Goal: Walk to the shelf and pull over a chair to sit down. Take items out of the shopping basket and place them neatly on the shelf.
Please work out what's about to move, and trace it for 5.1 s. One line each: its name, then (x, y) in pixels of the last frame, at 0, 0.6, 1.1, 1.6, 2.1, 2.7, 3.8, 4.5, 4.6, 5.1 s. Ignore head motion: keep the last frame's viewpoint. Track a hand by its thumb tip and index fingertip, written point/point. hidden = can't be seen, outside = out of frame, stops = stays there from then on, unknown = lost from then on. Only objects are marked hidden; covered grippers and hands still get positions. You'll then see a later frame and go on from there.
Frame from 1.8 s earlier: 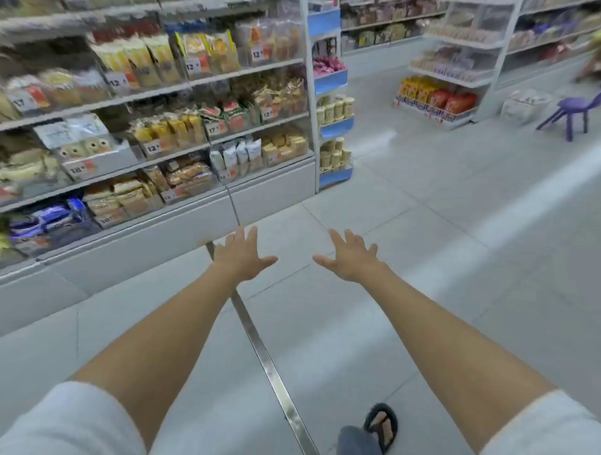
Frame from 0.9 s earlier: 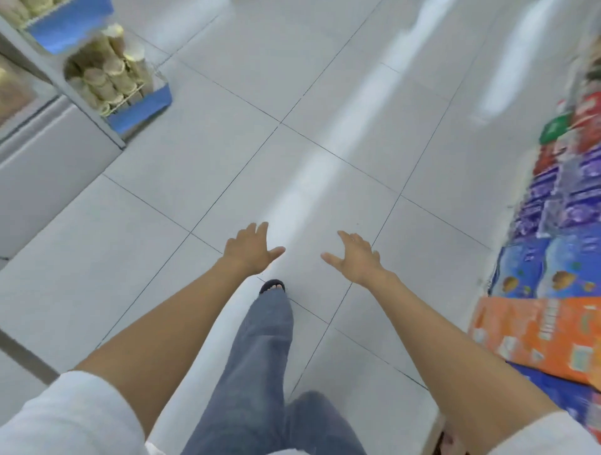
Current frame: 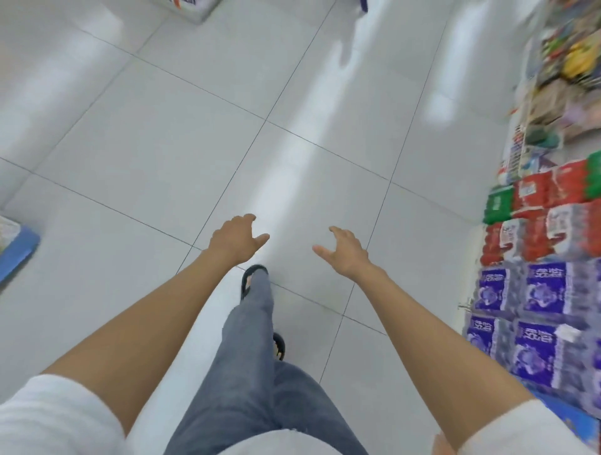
left hand: (266, 235)/(251, 216) (324, 37)/(313, 30) outside outside outside outside outside outside outside outside
right hand: (315, 246)/(331, 228) (362, 45)/(372, 44) outside outside outside outside outside outside outside outside

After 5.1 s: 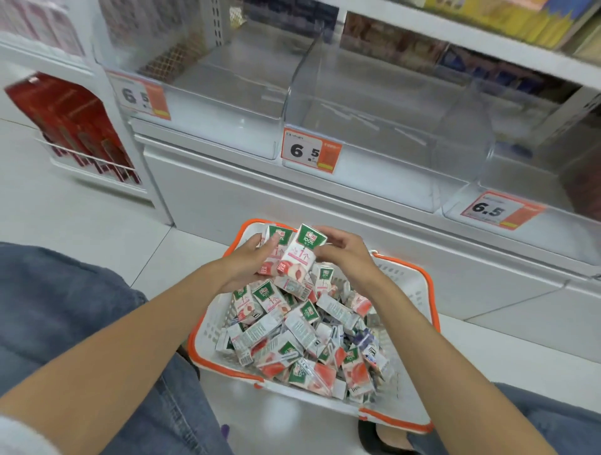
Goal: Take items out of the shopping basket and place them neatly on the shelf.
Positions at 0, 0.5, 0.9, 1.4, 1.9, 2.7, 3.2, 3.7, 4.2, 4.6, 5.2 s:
small peach juice carton: (275, 249) (232, 151) (184, 15) (141, 62) stops
small peach juice carton: (300, 252) (245, 159) (164, 37) (130, 75) (129, 68) stops
small peach juice carton: hidden hidden hidden hidden hidden (278, 270) (249, 249) (249, 205) (216, 49) (186, 32) (164, 53)
small peach juice carton: hidden hidden hidden hidden hidden (271, 296) (267, 294) (259, 229) (198, 78) (171, 48) (153, 57)
left hand: (283, 238)/(276, 241) (246, 199)/(242, 145) (164, 112)/(88, 46) (160, 106)/(92, 51) (168, 112)/(109, 34) (277, 264)/(263, 260) (250, 258)/(245, 242) (259, 215)/(253, 215) (200, 114)/(156, 45) (168, 98)/(115, 39) (172, 102)/(117, 35)
right hand: (313, 253)/(308, 232) (233, 172)/(237, 151) (158, 41)/(182, 21) (135, 77)/(141, 67) (181, 81)/(171, 58) (288, 284)/(297, 284) (266, 298)/(270, 286) (267, 222)/(269, 212) (198, 80)/(203, 50) (160, 41)/(188, 25) (156, 59)/(164, 29)

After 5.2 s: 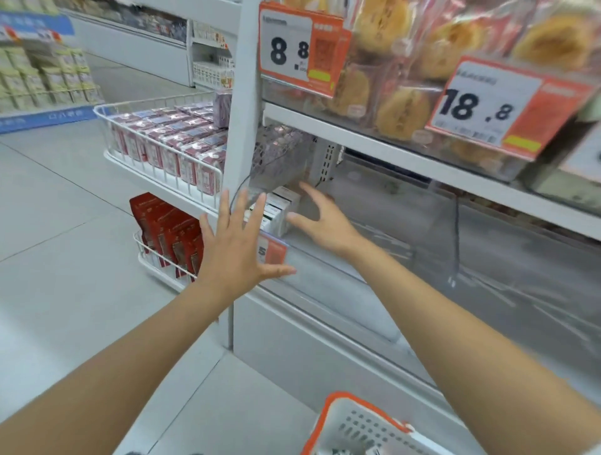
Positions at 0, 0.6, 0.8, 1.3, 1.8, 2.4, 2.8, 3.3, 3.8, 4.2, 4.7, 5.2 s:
small peach juice carton: hidden hidden outside outside outside (386, 443) (370, 273) (341, 177) (301, 182) stops
small peach juice carton: hidden hidden hidden hidden outside (411, 454) (361, 309) (325, 188) (293, 188) stops
left hand: (297, 266)/(259, 193) outside/(362, 451) outside outside outside outside/(403, 440) (369, 361)/(372, 294) (311, 251)/(287, 198) (311, 246)/(288, 216) (311, 249)/(288, 219) (310, 249)/(288, 221) (310, 251)/(290, 210)
right hand: (288, 214)/(300, 185) outside outside outside outside outside/(420, 409) (358, 329)/(358, 281) (320, 185)/(337, 168) (290, 188)/(306, 170) (292, 191)/(302, 173) (293, 192)/(297, 178) (300, 198)/(308, 182)

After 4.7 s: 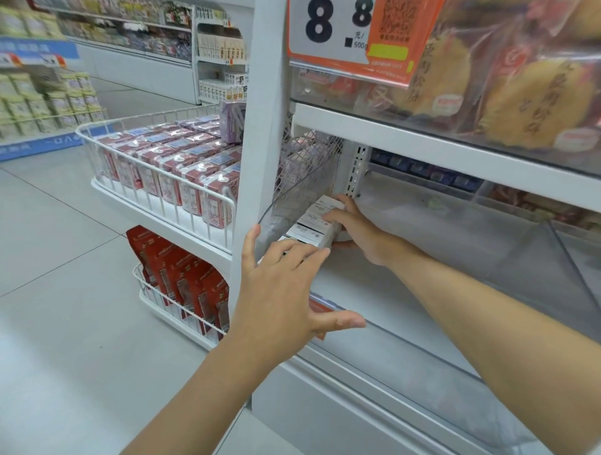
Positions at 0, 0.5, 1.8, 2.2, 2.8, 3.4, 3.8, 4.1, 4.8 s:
small peach juice carton: hidden hidden outside outside outside outside (402, 229) (330, 261) (331, 266)
small peach juice carton: hidden hidden hidden outside outside outside (381, 261) (313, 276) (320, 283)
left hand: (368, 312)/(324, 261) (371, 319)/(326, 247) outside outside outside outside (337, 312)/(284, 239) (335, 317)/(280, 239) outside
right hand: (322, 218)/(325, 199) (335, 228)/(342, 205) outside outside outside outside/(490, 430) (365, 258)/(388, 235) (316, 282)/(319, 254) outside

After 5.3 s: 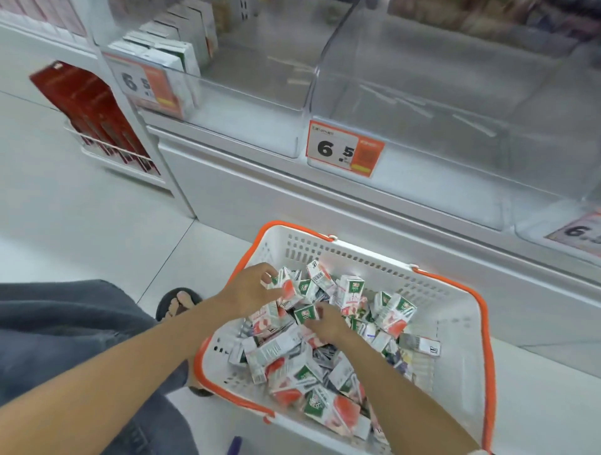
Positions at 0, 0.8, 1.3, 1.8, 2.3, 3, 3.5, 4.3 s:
small peach juice carton: (285, 289) (264, 266) (278, 236) outside (197, 28) (194, 29) (194, 29) hidden
small peach juice carton: hidden (288, 326) (294, 249) (209, 39) (189, 40) (183, 37) (183, 37) hidden
left hand: (286, 290)/(278, 279) (270, 273)/(266, 255) (311, 266)/(296, 230) (214, 97)/(175, 11) (188, 82)/(144, 24) (212, 99)/(189, 69) (253, 280)/(245, 268) (273, 297)/(268, 273)
right hand: (303, 324)/(311, 319) (283, 325)/(285, 310) (274, 218)/(286, 201) (193, 31)/(224, 15) (177, 34)/(196, 32) (227, 69)/(221, 36) (272, 314)/(288, 289) (303, 386)/(307, 351)

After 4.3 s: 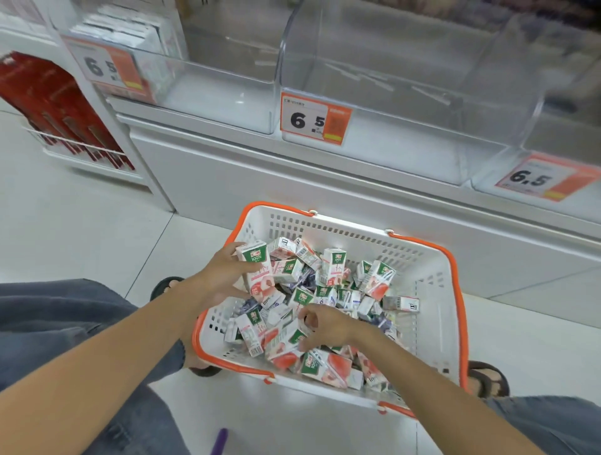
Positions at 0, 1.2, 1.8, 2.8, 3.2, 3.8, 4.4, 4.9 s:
small peach juice carton: (257, 269) outside outside outside hidden hidden hidden hidden
small peach juice carton: (290, 344) outside (177, 13) outside hidden hidden hidden hidden
small peach juice carton: (332, 267) (332, 267) (332, 267) (332, 267) (333, 263) (327, 278) (300, 221) outside
small peach juice carton: (377, 281) (377, 281) (377, 281) (377, 281) (377, 281) (376, 279) (316, 225) outside
left hand: (261, 270)/(254, 249) (170, 65)/outside (160, 59)/(139, 3) (266, 223)/(253, 213) (278, 268)/(274, 263) (338, 285)/(324, 278) (326, 260)/(316, 231) (177, 64)/outside
right hand: (298, 349)/(298, 320) outside (165, 0)/outside (307, 217)/(299, 204) (320, 267)/(340, 262) (371, 274)/(388, 266) (314, 226)/(314, 194) outside

